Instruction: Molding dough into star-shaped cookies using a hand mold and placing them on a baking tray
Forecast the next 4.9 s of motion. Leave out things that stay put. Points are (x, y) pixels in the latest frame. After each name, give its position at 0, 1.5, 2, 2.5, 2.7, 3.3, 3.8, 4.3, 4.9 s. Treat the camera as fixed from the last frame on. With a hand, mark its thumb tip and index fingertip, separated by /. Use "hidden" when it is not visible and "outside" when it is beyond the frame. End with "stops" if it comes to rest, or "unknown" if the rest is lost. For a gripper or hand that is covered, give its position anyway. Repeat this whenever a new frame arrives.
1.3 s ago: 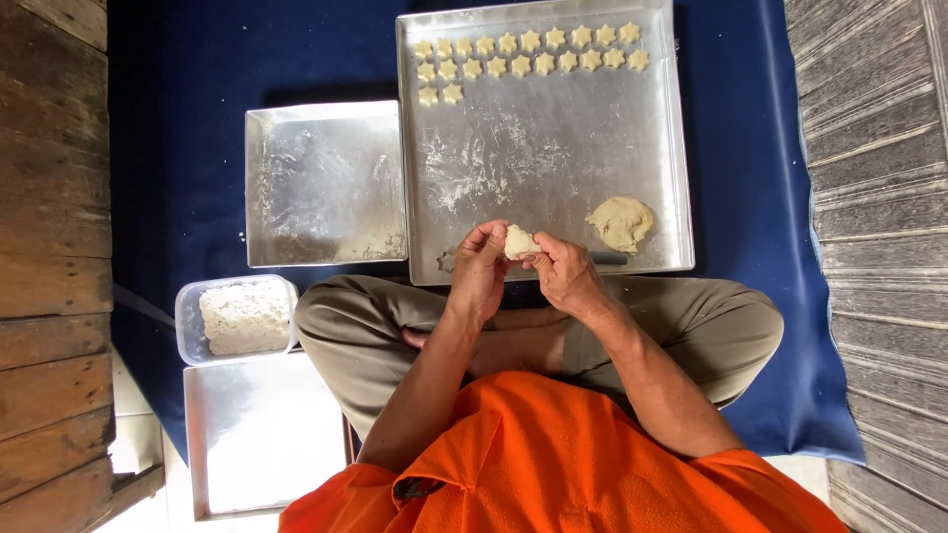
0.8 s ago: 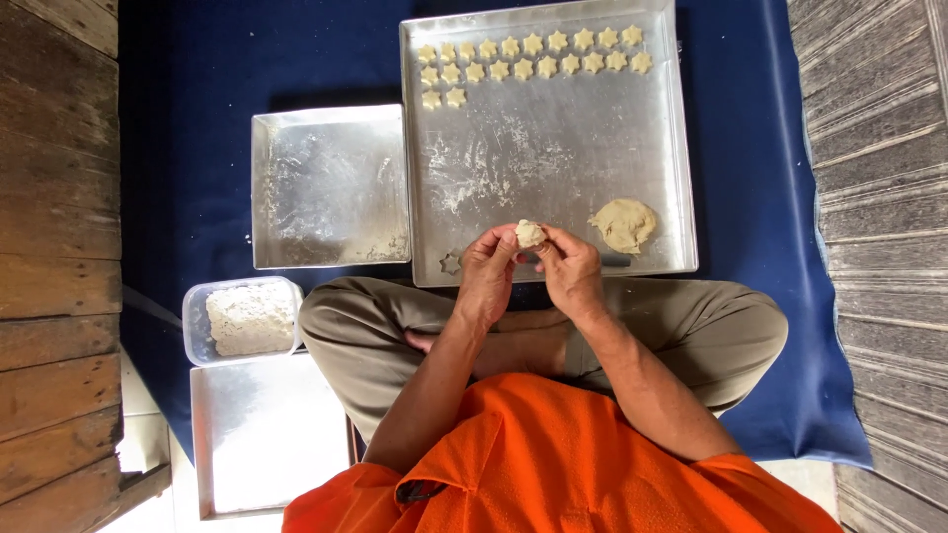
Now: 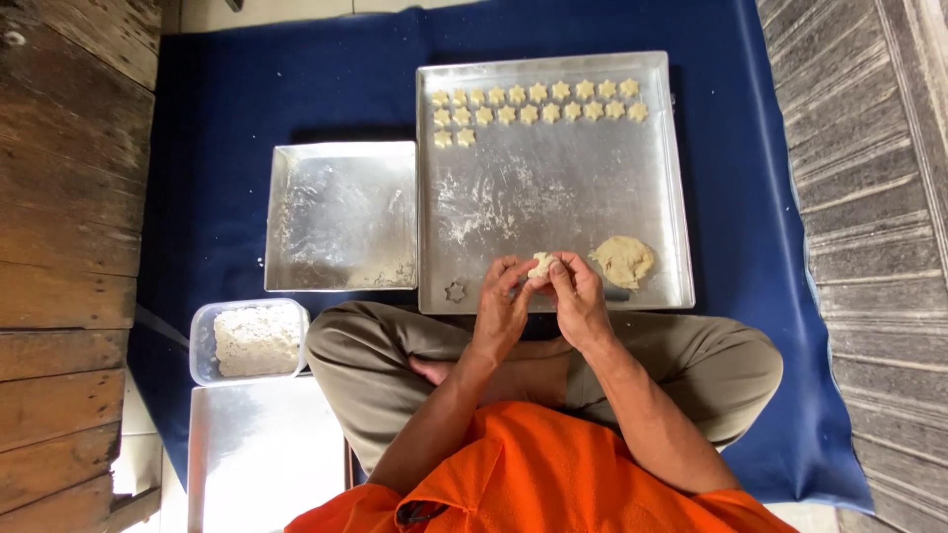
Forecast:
small piece of dough: (541, 266) (535, 265) (543, 266) (535, 277) (531, 273) (527, 290) (550, 276) hidden hidden
left hand: (543, 281)/(539, 259) (542, 260)/(537, 256) (533, 265)/(536, 249) (523, 276)/(531, 270) (513, 262)/(524, 277) (517, 263)/(536, 289) (546, 275)/(556, 266) (543, 276)/(558, 253) (478, 267)/(516, 209)
right hand: (555, 263)/(546, 260) (548, 252)/(532, 277) (549, 259)/(542, 281) (536, 277)/(535, 267) (541, 269)/(535, 261) (532, 276)/(537, 285) (561, 252)/(551, 265) (553, 260)/(555, 224) (519, 280)/(527, 210)

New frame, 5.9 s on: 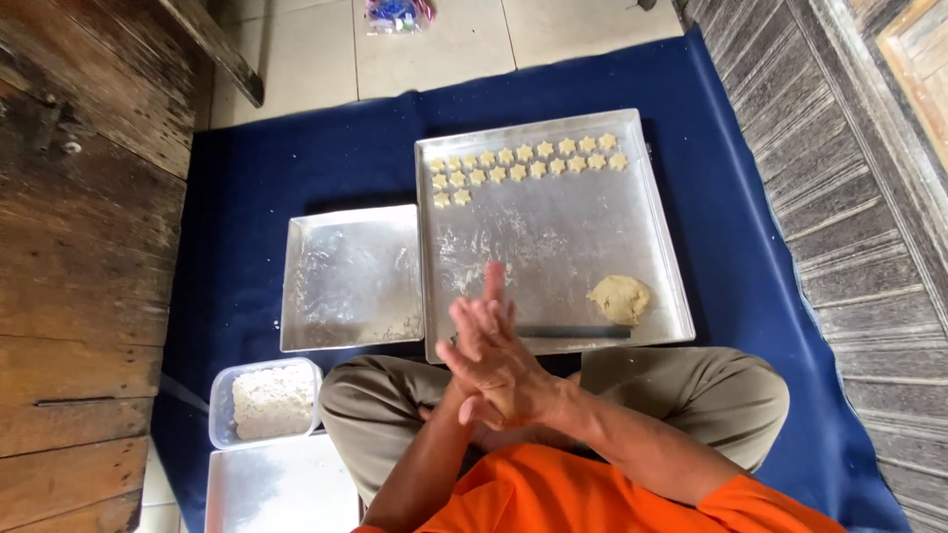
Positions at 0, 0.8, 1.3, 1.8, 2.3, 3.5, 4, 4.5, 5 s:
small piece of dough: hidden hidden hidden hidden hidden hidden (495, 321) (501, 325) (514, 324)
gray pipe rolling pin: (560, 330) (560, 330) (560, 330) (560, 330) (560, 330) (560, 330) (573, 345) (560, 320) (551, 310)
left hand: (434, 299)/(480, 257) (434, 334)/(461, 263) (430, 330)/(471, 277) (421, 326)/(461, 269) (441, 306)/(475, 265) (456, 331)/(494, 287) (503, 316)/(506, 312) (503, 322)/(503, 313) (500, 314)/(508, 303)
right hand: (451, 404)/(438, 325) (472, 416)/(442, 327) (478, 373)/(465, 292) (473, 355)/(471, 272) (460, 424)/(432, 334) (467, 361)/(464, 282) (548, 337)/(546, 317) (555, 325)/(558, 309) (529, 319)/(537, 313)

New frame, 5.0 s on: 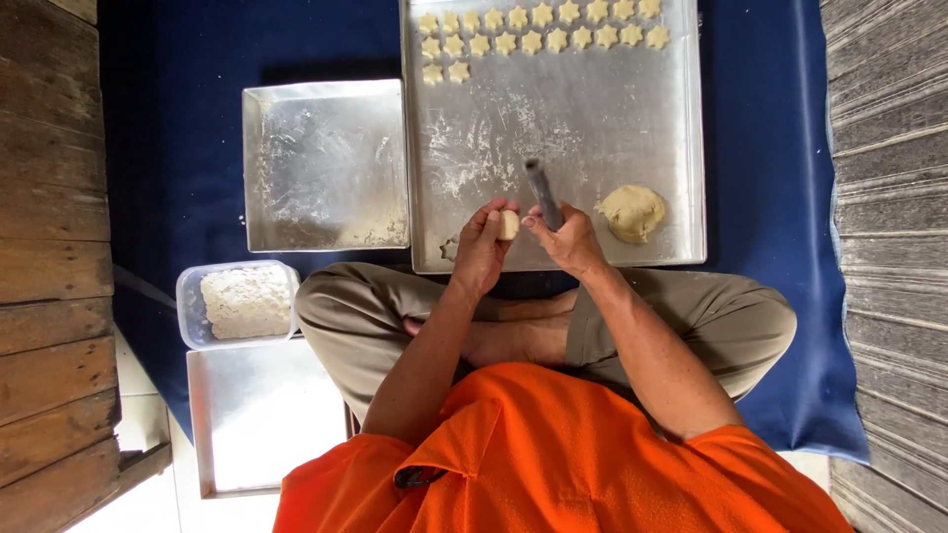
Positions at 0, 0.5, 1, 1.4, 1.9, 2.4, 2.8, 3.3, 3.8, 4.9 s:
gray pipe rolling pin: (551, 213) (547, 206) (546, 208) (547, 200) (540, 207) (558, 221) (551, 248) stops
left hand: (492, 213)/(502, 199) (512, 215)/(511, 207) (510, 215)/(510, 201) (506, 214)/(503, 205) (499, 214)/(506, 210) (491, 226)/(496, 216) (504, 229)/(502, 216) (500, 221)/(495, 213) stops
right hand: (525, 222)/(535, 214) (525, 217)/(529, 210) (529, 225)/(537, 213) (527, 219)/(534, 203) (518, 229)/(527, 211) (549, 229)/(543, 208) (517, 238)/(515, 212) (529, 215)/(524, 208) (517, 230)/(516, 210) (524, 218)/(522, 212)

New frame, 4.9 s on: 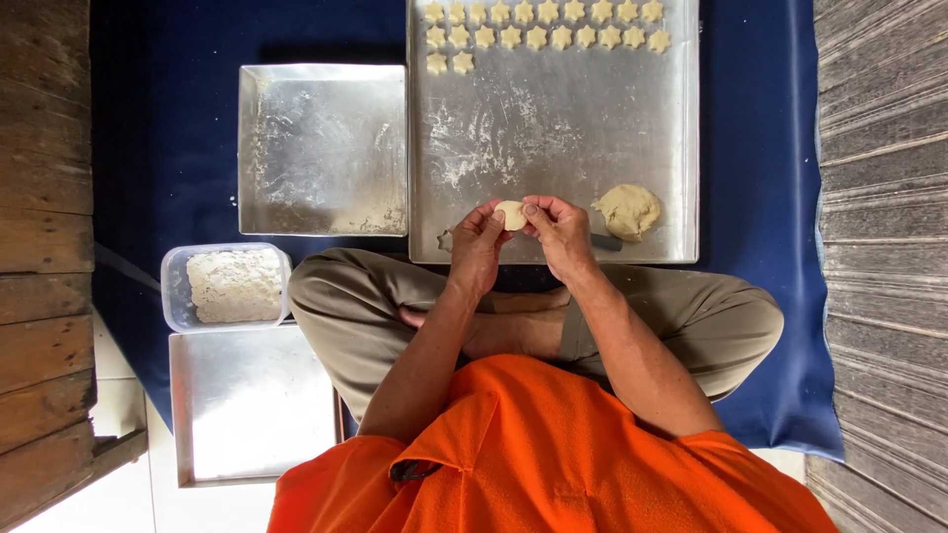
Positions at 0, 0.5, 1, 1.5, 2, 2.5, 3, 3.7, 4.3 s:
small piece of dough: (510, 215) (509, 224) (493, 224) (507, 208) (512, 208) stops
gray pipe rolling pin: (554, 235) (554, 235) (554, 222) (552, 208) (549, 213) (543, 204) (541, 211) (543, 220) (542, 221)
left hand: (500, 212)/(501, 202) (508, 217)/(506, 207) (493, 218)/(490, 205) (508, 230)/(516, 219) (506, 221)/(507, 192) (514, 223)/(515, 189) (515, 227)/(513, 187) (508, 230)/(520, 200) (509, 236)/(516, 199)
right hand: (529, 206)/(526, 200) (521, 221)/(526, 202) (556, 232)/(556, 213) (550, 217)/(552, 200) (546, 218)/(540, 199) (542, 208)/(539, 182) (538, 211)/(539, 186) (526, 228)/(538, 195) (520, 242)/(537, 202)

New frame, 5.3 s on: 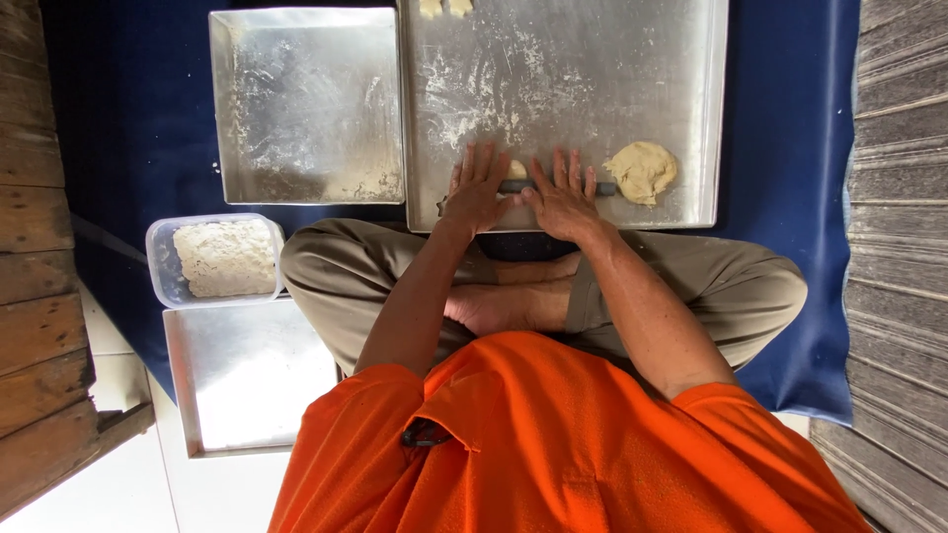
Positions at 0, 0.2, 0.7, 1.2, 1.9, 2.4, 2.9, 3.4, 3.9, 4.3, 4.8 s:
gray pipe rolling pin: (542, 187) (544, 178) (544, 157) (537, 149) (541, 178) (537, 194) (537, 188) (541, 167) (538, 155) (543, 170) (543, 189)
left hand: (519, 197)/(502, 153) (514, 177)/(503, 140) (516, 188)/(507, 120) (514, 185)/(498, 125) (492, 205)/(491, 163) (484, 207)/(477, 170) (458, 211)/(448, 175) (497, 186)/(484, 144) (495, 140)/(484, 114) (494, 182)/(487, 146) (477, 227)/(488, 184)
right hand: (526, 187)/(536, 160) (530, 166)/(537, 143) (533, 117)/(547, 81) (529, 95)/(545, 64) (531, 145)/(554, 119) (547, 202)/(544, 182) (544, 191)/(541, 176) (538, 151)/(542, 128) (537, 115)/(551, 86) (538, 148)/(549, 121) (534, 192)/(548, 160)

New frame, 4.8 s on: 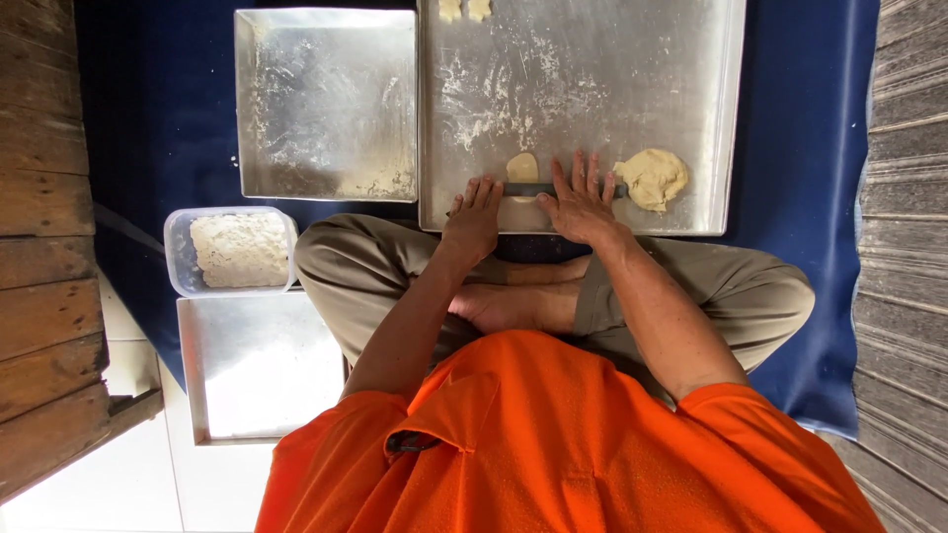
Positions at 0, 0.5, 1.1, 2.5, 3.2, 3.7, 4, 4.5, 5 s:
gray pipe rolling pin: (551, 190) (543, 207) (545, 206) (544, 155) (542, 187) (537, 225) (541, 228) (541, 228) (545, 221)
left hand: (484, 226)/(496, 183) (488, 239)/(492, 205) (492, 214)/(497, 195) (506, 108)/(500, 86) (506, 166)/(492, 133) (514, 201)/(492, 161) (522, 168)/(519, 147) (527, 167)/(525, 164) (533, 184)/(537, 176)
right hand: (541, 192)/(557, 160) (543, 217)/(556, 189) (551, 209)/(554, 196) (548, 95)/(563, 70) (550, 163)/(567, 132) (546, 203)/(568, 170) (548, 212)/(565, 181) (553, 224)/(558, 214) (573, 225)/(573, 207)

